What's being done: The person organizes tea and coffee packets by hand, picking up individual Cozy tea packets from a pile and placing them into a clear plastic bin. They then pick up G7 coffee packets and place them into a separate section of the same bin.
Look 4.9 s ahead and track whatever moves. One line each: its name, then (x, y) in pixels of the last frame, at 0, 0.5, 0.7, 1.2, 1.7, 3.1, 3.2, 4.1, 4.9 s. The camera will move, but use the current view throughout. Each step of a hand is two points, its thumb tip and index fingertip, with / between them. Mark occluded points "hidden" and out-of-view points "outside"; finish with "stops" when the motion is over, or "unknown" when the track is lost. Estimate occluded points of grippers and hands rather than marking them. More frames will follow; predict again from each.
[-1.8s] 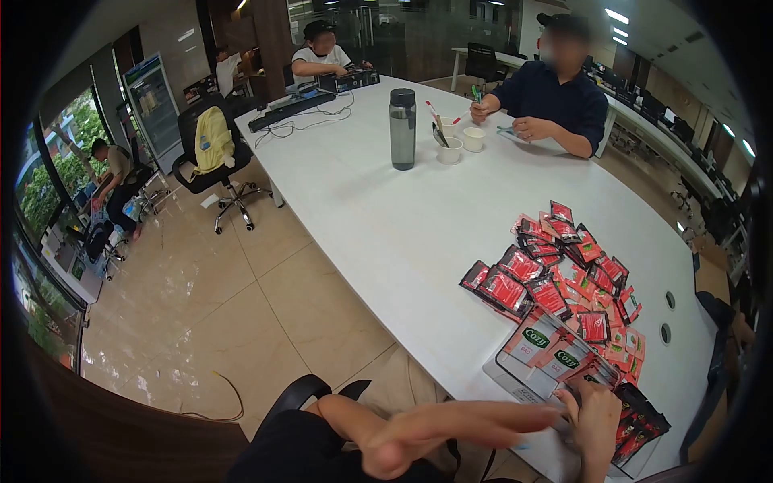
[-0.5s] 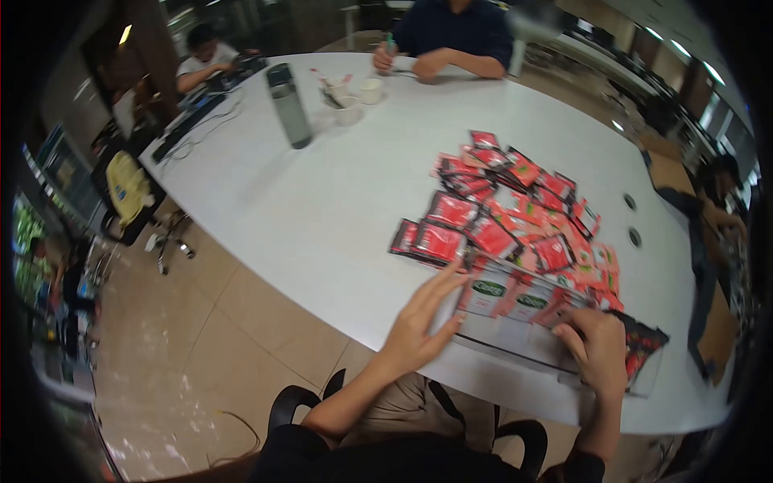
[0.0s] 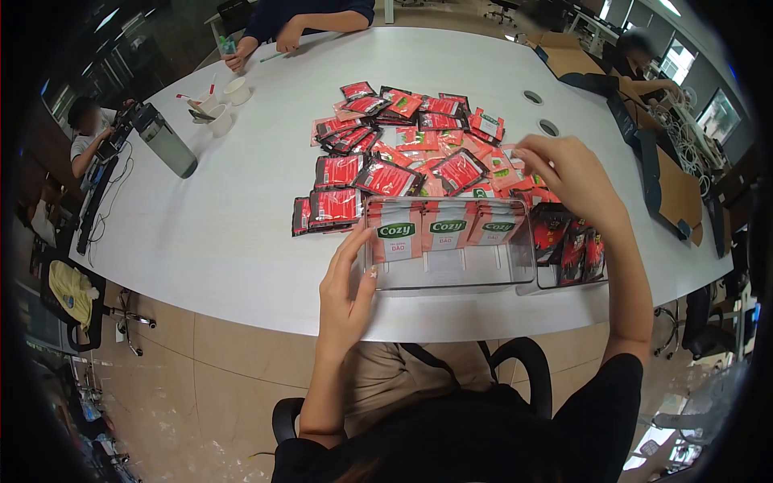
red Cozy tea packet: hidden hidden hidden hidden hidden hidden hidden (362, 327) (373, 297)
red Cozy tea packet: hidden hidden hidden hidden hidden hidden hidden (342, 340) (364, 316)
red Cozy tea packet: hidden hidden hidden hidden hidden hidden hidden (335, 347) (353, 327)
left hand: (372, 272)/(367, 231) (372, 271)/(367, 233) (372, 271)/(367, 232) (373, 273)/(368, 233) (373, 273)/(365, 233) (369, 278)/(357, 235) (369, 279)/(358, 236) (352, 338)/(340, 278) (360, 333)/(369, 300)
right hand: (524, 155)/(523, 155) (504, 139)/(504, 123) (487, 144)/(479, 121) (493, 126)/(489, 121) (406, 98)/(402, 93) (416, 133)/(415, 123) (415, 125)/(414, 118) (367, 337)/(334, 324) (375, 338)/(318, 322)

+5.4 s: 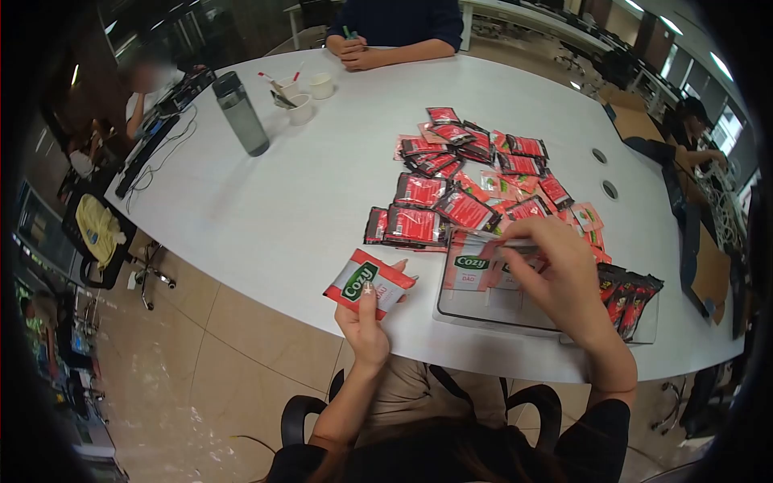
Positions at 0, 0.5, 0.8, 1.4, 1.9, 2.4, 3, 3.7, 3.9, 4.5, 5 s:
red Cozy tea packet: (493, 262) (470, 289) (466, 287) (470, 271) stops
red Cozy tea packet: (368, 285) (380, 288) (380, 288) (394, 288) (406, 317) (523, 271) (510, 302) (514, 279) stops
red Cozy tea packet: hidden hidden hidden (380, 290) (383, 319) (388, 302) (388, 301) (389, 296) (390, 295) (419, 325) (517, 296)
pink Cozy peach tea packet: (498, 185) (498, 185) (498, 185) (498, 185) (498, 185) (498, 185) (498, 185) (498, 185) (498, 185) (498, 185) (483, 277)
left hand: (364, 286)/(373, 264) (379, 287)/(387, 271) (380, 288)/(389, 272) (393, 289)/(392, 278) (423, 324)/(405, 302) (394, 293)/(397, 293) (396, 291)/(401, 295) (394, 293)/(394, 280) (394, 296)/(389, 273) (424, 322)/(418, 309) (451, 332)/(458, 318)
right hand: (512, 253)/(513, 235) (478, 293)/(491, 287) (459, 338)/(495, 324) (456, 331)/(472, 289) (452, 323)/(449, 305) (555, 264)/(558, 254) (505, 332)/(516, 318) (498, 324)/(510, 292) (499, 327)/(511, 291) (499, 323)/(504, 284) (553, 300)/(550, 282)

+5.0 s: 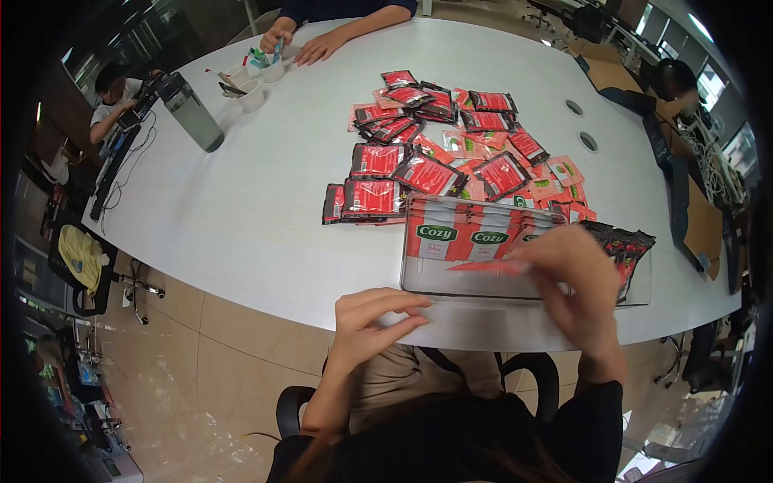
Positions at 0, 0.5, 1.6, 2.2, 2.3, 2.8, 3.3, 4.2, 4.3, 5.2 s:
red Cozy tea packet: (489, 266) (525, 260) (531, 249) stops
pink Cozy peach tea packet: (452, 246) (462, 143) stops
left hand: (419, 311)/(424, 296) (400, 295)/(408, 286) (397, 289)/(405, 286) outside outside unknown
right hand: (528, 271)/(520, 252) (536, 266)/(540, 246) (494, 314)/(490, 265) (443, 320)/(447, 262) (446, 320)/(449, 261) unknown

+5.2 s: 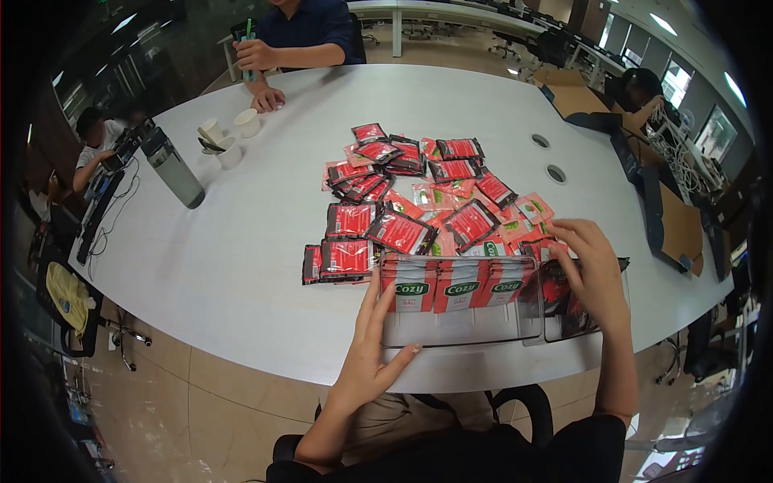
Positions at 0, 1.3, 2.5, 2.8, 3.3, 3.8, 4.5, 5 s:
pink Cozy peach tea packet: (432, 196) (432, 196) (432, 196) (432, 196) (432, 196) (425, 195) (454, 178) (440, 223)
pink Cozy peach tea packet: (534, 208) (528, 212) (529, 197) (506, 181) (372, 342) (370, 347) (345, 331) (343, 318)
pink Cozy peach tea packet: hidden hidden (533, 202) (503, 184) (374, 346) (373, 351) (343, 331) (339, 315)
left hand: (420, 347)/(391, 283) (426, 354)/(399, 287) (423, 354)/(396, 289) (417, 352)/(380, 291) (376, 353)/(360, 321) (379, 355)/(355, 338) (348, 342)/(319, 322) (343, 333)/(315, 310)
right hand: (558, 249)/(555, 229) (529, 215)/(527, 203) (538, 195)/(533, 192) (517, 195)/(505, 173) (389, 346)/(370, 321) (434, 209)/(420, 191) (452, 177)/(454, 162) (427, 317)/(415, 291)

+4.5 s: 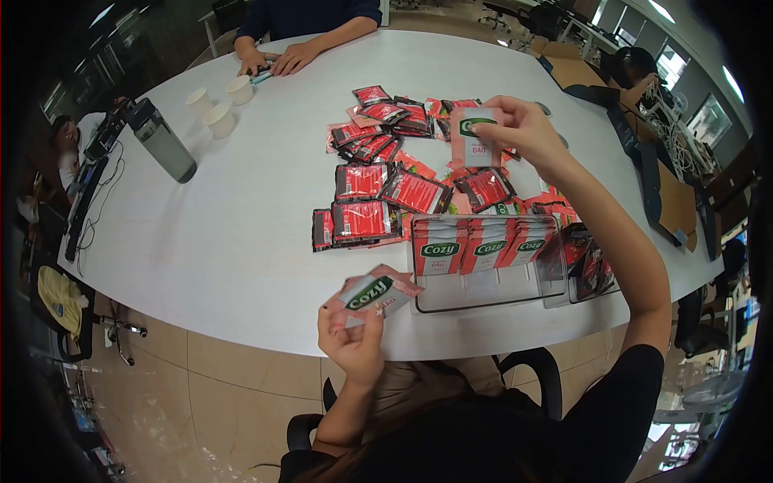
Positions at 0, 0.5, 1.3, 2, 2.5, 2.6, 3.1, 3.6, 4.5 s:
pink Cozy peach tea packet: (476, 136) (464, 182) (440, 263) stops
pink Cozy peach tea packet: (373, 297) (369, 280) (379, 281) (510, 258) (493, 260) stops
pink Cozy peach tea packet: (370, 298) (364, 277) (373, 277) (399, 309) (395, 307) (395, 308) (395, 307) (420, 325) (525, 257)
left hand: (375, 309)/(341, 290) (369, 300)/(337, 277) (378, 298)/(349, 276) (397, 316)/(386, 299) (394, 310)/(383, 295) (395, 310)/(383, 294) (393, 311)/(380, 293) (430, 327)/(428, 310) outside
right hand: (479, 134)/(477, 120) (459, 277)/(449, 250) (443, 331)/(443, 286) (511, 272)/(511, 253) (513, 275)/(519, 255) (501, 294)/(505, 274) (486, 298)/(488, 275) (484, 309)/(486, 282) (542, 255)/(544, 238)

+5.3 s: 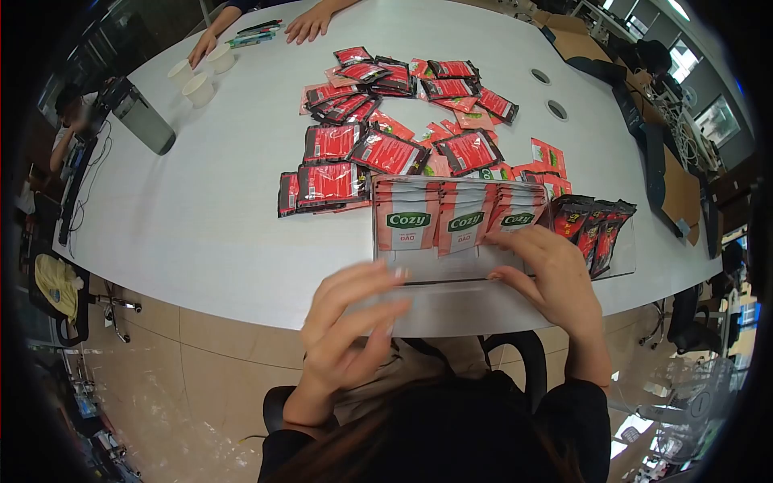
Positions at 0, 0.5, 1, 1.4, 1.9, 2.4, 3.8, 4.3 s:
red and black G7 coffee packet: (467, 152) (466, 153) (464, 108) (381, 143) (365, 154) (355, 104) (654, 254) (596, 234)
bunch of G7 coffee packets: (388, 153) (388, 153) (388, 153) (387, 156) (369, 157) (298, 113) (543, 302) (535, 298)
left hand: (398, 321)/(404, 303) (406, 290)/(419, 267) (405, 292)/(417, 269) (406, 290)/(415, 270) (408, 292)/(416, 269) (406, 311)/(400, 280) (526, 310)/(526, 284) (519, 308)/(516, 273)
right hand: (491, 275)/(499, 239) (493, 154)/(484, 133) (455, 119)/(464, 94) (368, 160)/(365, 123) (357, 167)/(358, 130) (356, 131)/(340, 90) (664, 264)/(668, 249) (610, 264)/(598, 259)

